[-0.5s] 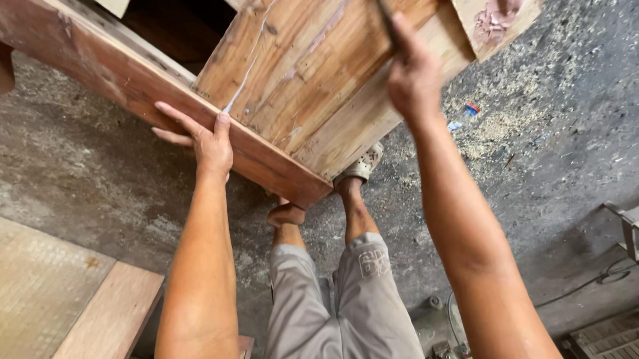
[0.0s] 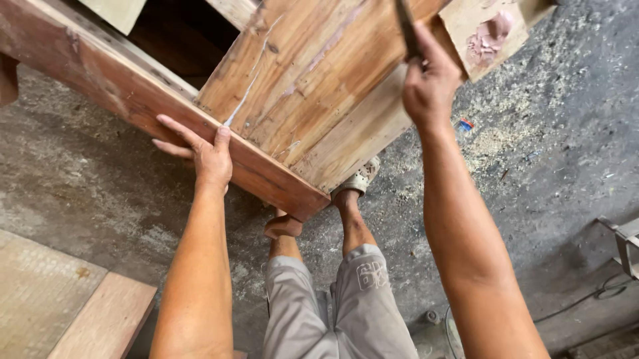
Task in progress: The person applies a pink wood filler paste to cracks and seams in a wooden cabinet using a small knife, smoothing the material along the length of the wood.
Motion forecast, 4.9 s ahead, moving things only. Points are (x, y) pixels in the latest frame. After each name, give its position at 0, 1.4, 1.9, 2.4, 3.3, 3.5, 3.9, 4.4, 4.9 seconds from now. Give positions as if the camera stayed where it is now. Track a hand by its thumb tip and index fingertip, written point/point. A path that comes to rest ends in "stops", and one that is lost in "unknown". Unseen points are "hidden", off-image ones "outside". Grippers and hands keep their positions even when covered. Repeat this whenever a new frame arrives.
small metal knife: (406, 27) (415, 29) (300, 113) (303, 105) (421, 35) (324, 84) (346, 66) (338, 66) (376, 163)
right hand: (414, 52)/(409, 19) (408, 47)/(403, 7) (334, 135)/(317, 107) (338, 138)/(327, 109) (413, 48)/(404, 11) (343, 115)/(339, 88) (345, 113)/(345, 85) (340, 110)/(335, 81) (386, 183)/(390, 161)

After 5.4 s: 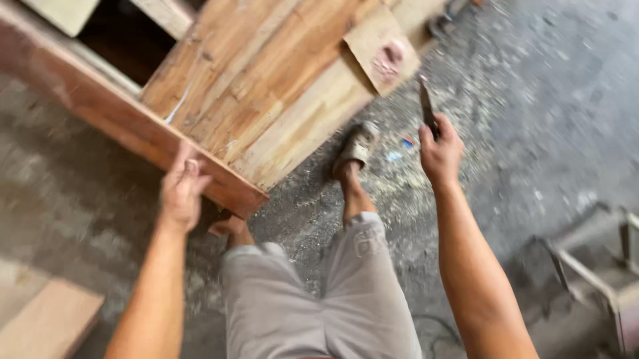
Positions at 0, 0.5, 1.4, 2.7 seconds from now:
small metal knife: (427, 108) (410, 166) (454, 103) (463, 39)
left hand: (196, 154)/(186, 130) (361, 156)/(381, 122) (416, 146)/(420, 135) (374, 34)/(369, 20)
right hand: (423, 123)/(428, 114) (398, 189)/(401, 179) (436, 140)/(439, 125) (453, 73)/(450, 71)

